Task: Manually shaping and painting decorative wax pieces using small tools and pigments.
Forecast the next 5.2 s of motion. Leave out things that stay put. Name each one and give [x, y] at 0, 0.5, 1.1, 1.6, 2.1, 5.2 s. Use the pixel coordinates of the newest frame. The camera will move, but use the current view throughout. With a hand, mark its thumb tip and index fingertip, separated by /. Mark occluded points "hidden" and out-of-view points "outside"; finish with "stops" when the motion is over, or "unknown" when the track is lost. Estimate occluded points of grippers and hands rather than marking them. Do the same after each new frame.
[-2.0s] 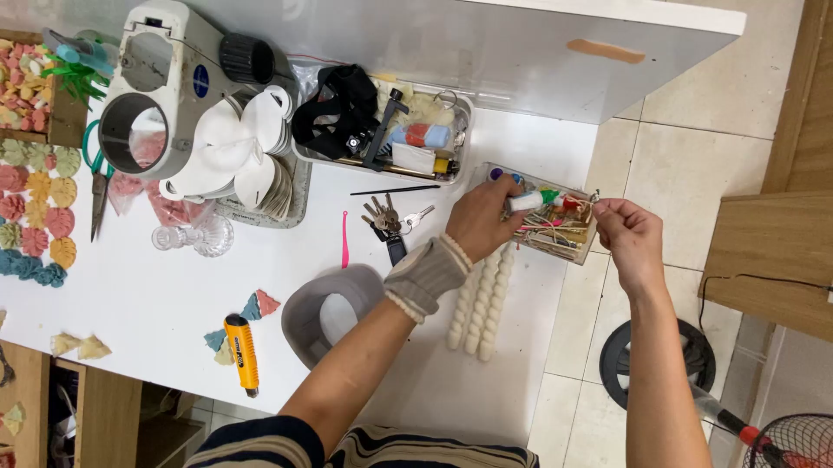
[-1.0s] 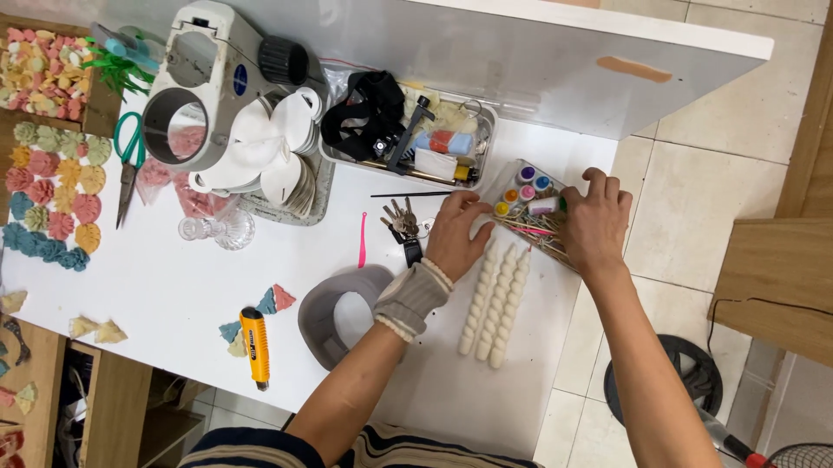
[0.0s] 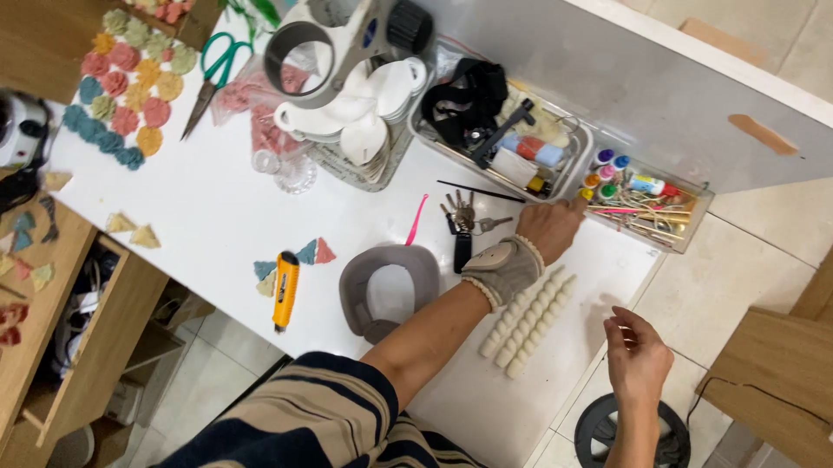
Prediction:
clear tray of pigments and sticks: [643, 203] [601, 247] hidden hidden hidden hidden
left hand: [578, 219]/[574, 208] [349, 383]/[341, 398] outside unknown
right hand: [610, 322]/[615, 313] [458, 347]/[466, 341] outside [214, 437]/[232, 421] [186, 347]/[205, 333] [254, 309]/[242, 303]

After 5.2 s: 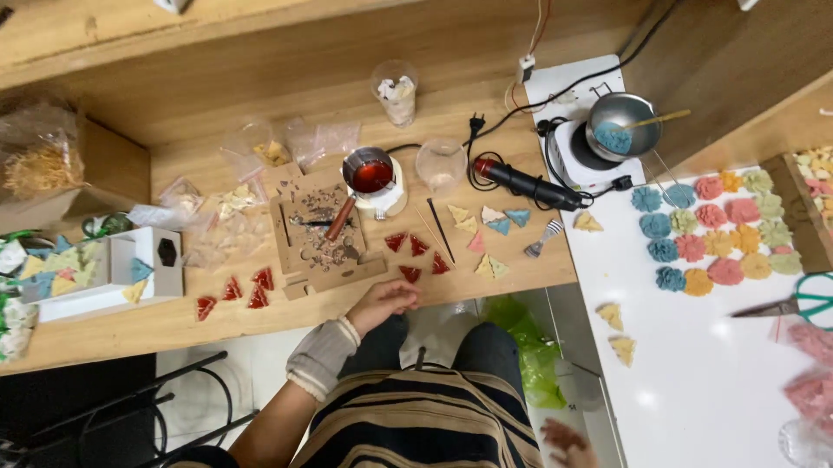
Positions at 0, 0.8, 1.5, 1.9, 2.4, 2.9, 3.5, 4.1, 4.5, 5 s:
pale yellow wax tree in clear mold: [609, 315] [482, 312] [332, 326] [338, 287] [361, 282] [362, 308] [360, 320] [380, 302] [370, 296] [365, 288]
long wooden skewer: [431, 234] [431, 234] [431, 234] [419, 231] [468, 256] [372, 441] outside outside [320, 448] [302, 457]
left hand: [412, 301]/[419, 297] [384, 314]/[403, 309] [327, 308]/[349, 297] [333, 275]/[363, 253] [365, 275]/[391, 240] [384, 300]/[392, 256] [373, 303]/[388, 259] [378, 285]/[409, 238] [374, 277]/[402, 231] [377, 281]/[397, 230]
right hand: [576, 433]/[564, 410] [478, 310]/[496, 265] [449, 233]/[452, 231] [443, 242]/[456, 231] [508, 243]/[505, 244] [476, 313]/[476, 309] [448, 326]/[452, 320] [466, 286]/[484, 285] [429, 269]/[432, 262] [414, 256]/[417, 254]

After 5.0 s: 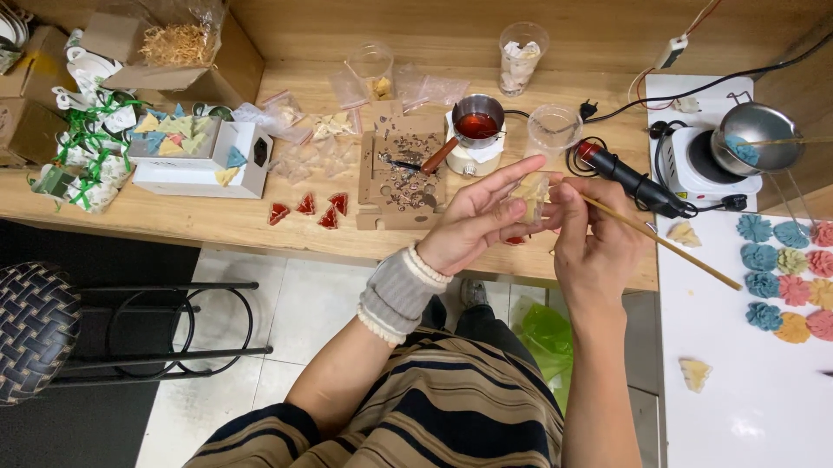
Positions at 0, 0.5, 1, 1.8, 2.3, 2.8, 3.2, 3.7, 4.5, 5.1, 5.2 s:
pale yellow wax tree in clear mold: [530, 194] [530, 195] [526, 201] [522, 221] stops
long wooden skewer: [647, 234] [655, 222] [639, 216] [642, 235] [620, 245] [621, 246] [626, 242] [605, 252] [639, 259] [640, 262] [629, 270]
left hand: [518, 204]/[539, 165] [515, 197]/[539, 158] [510, 202]/[536, 167] [503, 216]/[533, 190] [504, 217]/[536, 189] [509, 221]/[538, 192] [508, 217]/[536, 189] [514, 223]/[536, 191] [502, 213]/[536, 188] stops
right hand: [567, 186]/[568, 187] [569, 177]/[562, 178] [561, 179]/[556, 185] [560, 205]/[553, 207] [547, 211]/[548, 208] [556, 206]/[553, 205] [548, 211]/[546, 209] [555, 207]/[555, 206] [558, 219]/[550, 215] [560, 228]/[561, 228] [550, 231]/[551, 230]

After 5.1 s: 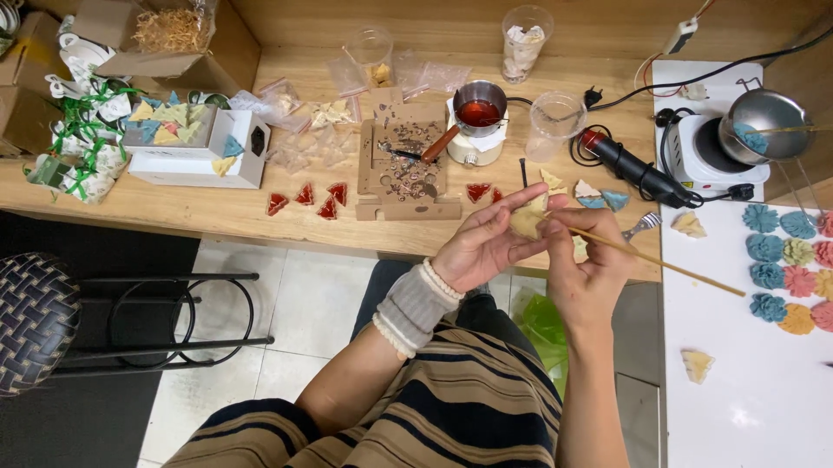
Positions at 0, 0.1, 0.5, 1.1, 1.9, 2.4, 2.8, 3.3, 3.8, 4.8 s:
long wooden skewer: [644, 256] [633, 264] [617, 267] [621, 270] [623, 267] [624, 272] [635, 276] [597, 288] [590, 287] [629, 241]
left hand: [504, 208]/[540, 189] [502, 207]/[540, 186] [502, 210]/[537, 191] [498, 211]/[535, 185] [497, 211]/[537, 188] [497, 213]/[536, 191] [493, 214]/[535, 184] [498, 215]/[537, 186] [494, 216]/[537, 183] [493, 223]/[537, 195]
right hand: [562, 221]/[563, 221] [551, 224]/[553, 223] [544, 225]/[545, 222] [546, 221]/[554, 224] [549, 222]/[553, 226] [550, 221]/[555, 227] [551, 232]/[552, 233] [534, 234]/[537, 233] [526, 240]/[525, 238] [535, 235]/[532, 234]

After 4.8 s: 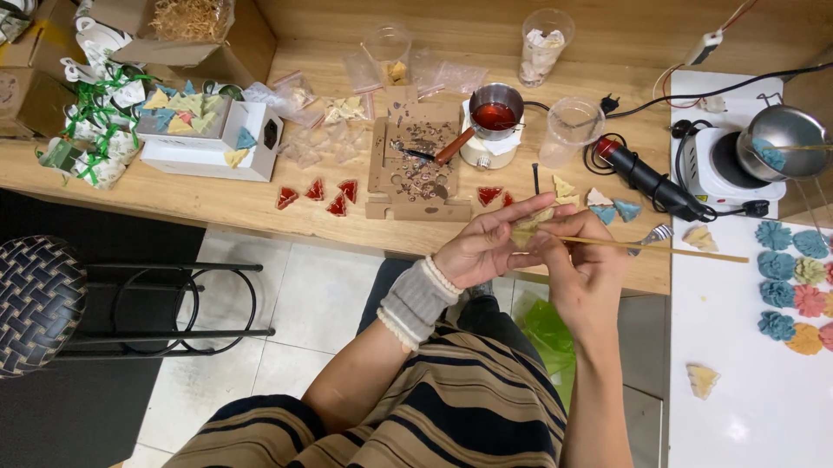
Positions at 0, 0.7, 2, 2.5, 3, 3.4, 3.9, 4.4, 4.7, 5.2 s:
long wooden skewer: [644, 247] [648, 249] [645, 275] [636, 263] [637, 236] [642, 228] [639, 234] [637, 239] [657, 245] [643, 255]
left hand: [506, 223]/[551, 197] [508, 222]/[549, 203] [528, 242]/[544, 203] [533, 242]/[541, 195] [534, 251]/[538, 205] [532, 244]/[533, 200] [533, 248]/[535, 205] [533, 250]/[535, 209] [522, 225]/[538, 197] [520, 216]/[549, 197]
right hand: [549, 237]/[546, 236] [551, 244]/[551, 249] [569, 237]/[572, 239] [570, 231]/[572, 235] [561, 220]/[562, 224] [560, 215]/[562, 225] [563, 216]/[560, 223] [564, 220]/[560, 223] [574, 219]/[568, 223] [562, 216]/[560, 214]

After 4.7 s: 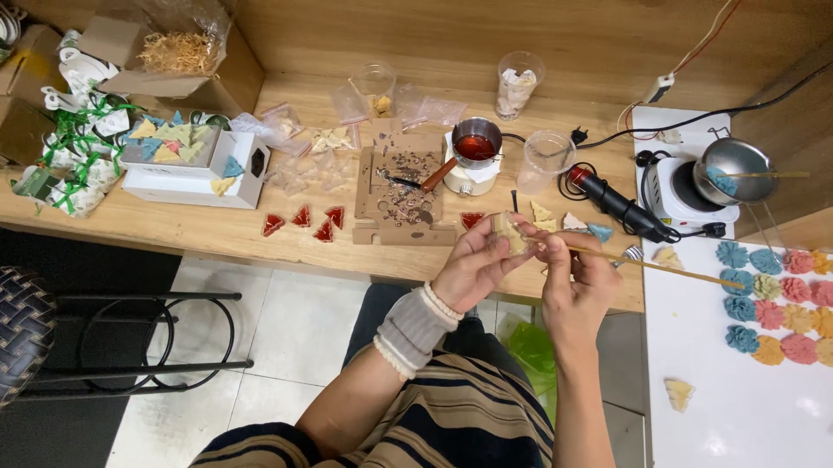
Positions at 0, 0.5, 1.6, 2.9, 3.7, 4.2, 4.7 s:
pale yellow wax tree in clear mold: [508, 235] [516, 237] [512, 239] [514, 244] stops
long wooden skewer: [630, 261] [618, 271] [609, 268] [612, 269] [619, 274] [613, 278] [621, 277]

